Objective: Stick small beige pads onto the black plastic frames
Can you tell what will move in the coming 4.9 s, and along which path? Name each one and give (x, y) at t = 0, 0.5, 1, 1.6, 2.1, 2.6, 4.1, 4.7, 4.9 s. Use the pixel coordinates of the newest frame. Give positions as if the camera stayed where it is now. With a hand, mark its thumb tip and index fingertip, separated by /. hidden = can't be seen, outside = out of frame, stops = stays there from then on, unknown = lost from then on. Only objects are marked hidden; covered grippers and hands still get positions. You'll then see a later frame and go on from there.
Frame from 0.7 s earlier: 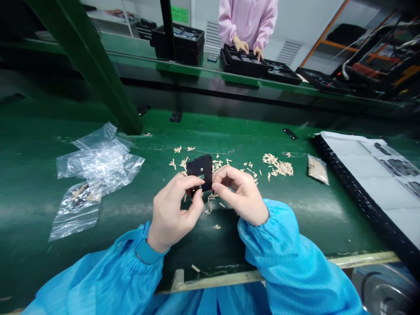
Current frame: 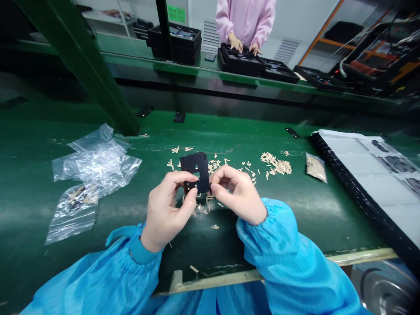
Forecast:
black plastic frame: (196, 172) (200, 174) (200, 174) (199, 176) (197, 176) (187, 172) hidden hidden hidden
black plastic frame: (180, 117) (180, 117) (180, 117) (180, 117) (180, 117) (180, 117) hidden hidden (198, 119)
left hand: (193, 190)/(196, 180) (195, 186)/(187, 155) (197, 186)/(188, 156) (199, 187)/(197, 158) (198, 187)/(199, 165) (195, 186)/(177, 155) (146, 155)/(154, 155) (152, 157)/(160, 157) (150, 154)/(161, 152)
right hand: (215, 188)/(215, 190) (215, 194)/(217, 195) (210, 187)/(215, 193) (208, 188)/(212, 194) (199, 199)/(205, 188) (207, 190)/(210, 199) (212, 123)/(215, 119) (212, 119)/(215, 118) (198, 117)/(200, 119)

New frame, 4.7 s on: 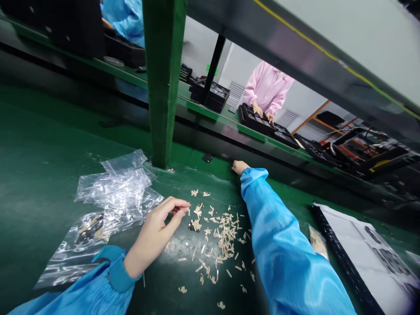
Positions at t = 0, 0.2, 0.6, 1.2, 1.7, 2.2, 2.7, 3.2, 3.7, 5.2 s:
black plastic frame: hidden (221, 167) (185, 206) (185, 209) (204, 218) (209, 216) (206, 214) (205, 213) (207, 214) (213, 224)
small beige and amber pad: hidden hidden hidden hidden (215, 214) (218, 217) (208, 221) (212, 219) (208, 223) (209, 229)
left hand: (187, 209)/(191, 209) (187, 207)/(193, 203) (187, 214)/(186, 213) (182, 215)/(178, 191) (205, 227)/(206, 228) (207, 223)/(206, 229) (204, 224)/(207, 228) (204, 222)/(206, 227) (205, 225)/(208, 227) (207, 229)/(206, 238)
right hand: (229, 167)/(231, 166) (222, 167)/(223, 168) (209, 205)/(212, 205) (211, 210)/(215, 208) (216, 215)/(219, 217) (219, 220)/(220, 219) (214, 226)/(211, 219) (218, 221)/(217, 217) (217, 230)/(212, 222) (224, 227)/(220, 232)

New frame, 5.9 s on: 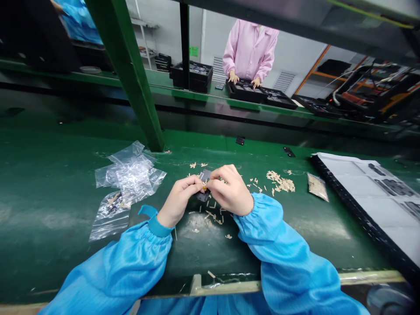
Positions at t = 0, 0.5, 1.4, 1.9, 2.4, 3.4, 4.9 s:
black plastic frame: (204, 184) (197, 172) (197, 175) (197, 176) (197, 177) (201, 180) (199, 174)
left hand: (203, 184)/(202, 192) (198, 182)/(201, 186) (199, 185)/(202, 188) (198, 185)/(202, 189) (195, 185)/(199, 190) (194, 186)/(194, 191) (199, 184)/(200, 187)
right hand: (213, 184)/(209, 188) (216, 180)/(218, 183) (212, 184)/(213, 187) (210, 184)/(214, 187) (212, 187)/(213, 189) (206, 193)/(210, 195) (208, 187)/(215, 193)

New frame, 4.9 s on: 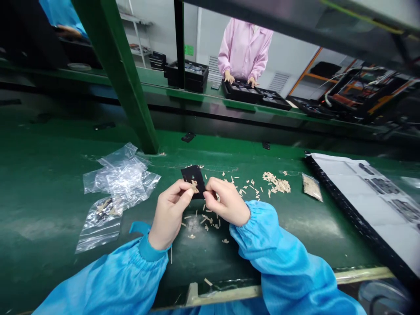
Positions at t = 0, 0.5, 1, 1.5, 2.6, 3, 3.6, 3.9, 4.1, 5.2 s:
black plastic frame: (194, 181) (238, 169) (292, 155) stops
black plastic frame: (188, 137) (188, 137) (188, 137) (188, 137) (188, 137) (188, 137) (188, 137) (188, 137) (188, 137) (224, 138)
small beige and amber pad: (194, 186) (191, 183) (200, 187) (202, 192) (207, 198) (207, 198) (208, 202) (205, 199) (205, 199) hidden
left hand: (194, 189)/(195, 192) (191, 184)/(192, 186) (200, 192)/(202, 196) (203, 196)/(204, 203) (206, 200)/(206, 208) (203, 198)/(200, 205) (206, 203)/(202, 210) (203, 201)/(198, 206) (204, 200)/(198, 206) (202, 194)/(204, 203)
right hand: (204, 192)/(211, 197) (231, 145)/(234, 148) (202, 189)/(202, 192) (208, 193)/(205, 196) (210, 200)/(209, 203) (221, 197)/(223, 203) (215, 202)/(212, 206) (218, 200)/(212, 200) (216, 202)/(212, 203) (227, 143)/(228, 140)

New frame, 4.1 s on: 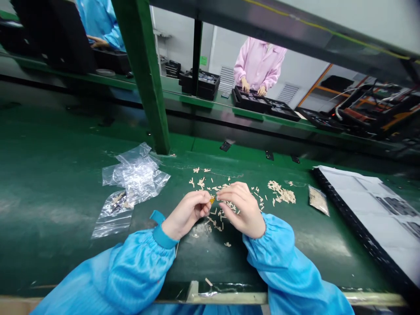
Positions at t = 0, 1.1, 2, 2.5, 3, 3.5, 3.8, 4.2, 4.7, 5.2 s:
black plastic frame: (226, 146) (232, 144) (212, 182) (221, 192) (223, 194) (224, 194) (223, 193) (223, 193) (225, 193) (230, 196)
left hand: (211, 201)/(206, 206) (210, 194)/(211, 203) (215, 194)/(214, 194) (214, 203)/(211, 207) (215, 205)/(213, 213) (214, 206)/(211, 214) (214, 206)/(209, 214) (215, 206)/(211, 213) (215, 204)/(217, 203) (218, 205)/(219, 201)
right hand: (222, 203)/(219, 204) (235, 149)/(236, 146) (224, 199)/(228, 171) (230, 201)/(234, 204) (229, 203)/(232, 206) (229, 202)/(232, 205) (229, 203)/(232, 206) (229, 203)/(232, 207) (229, 207)/(233, 209) (230, 213)/(234, 216)

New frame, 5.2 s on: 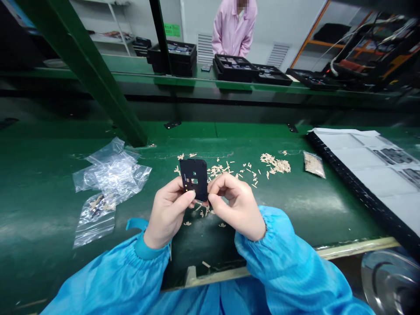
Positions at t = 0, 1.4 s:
right hand: (210, 198)/(214, 201) (190, 206)/(204, 197)

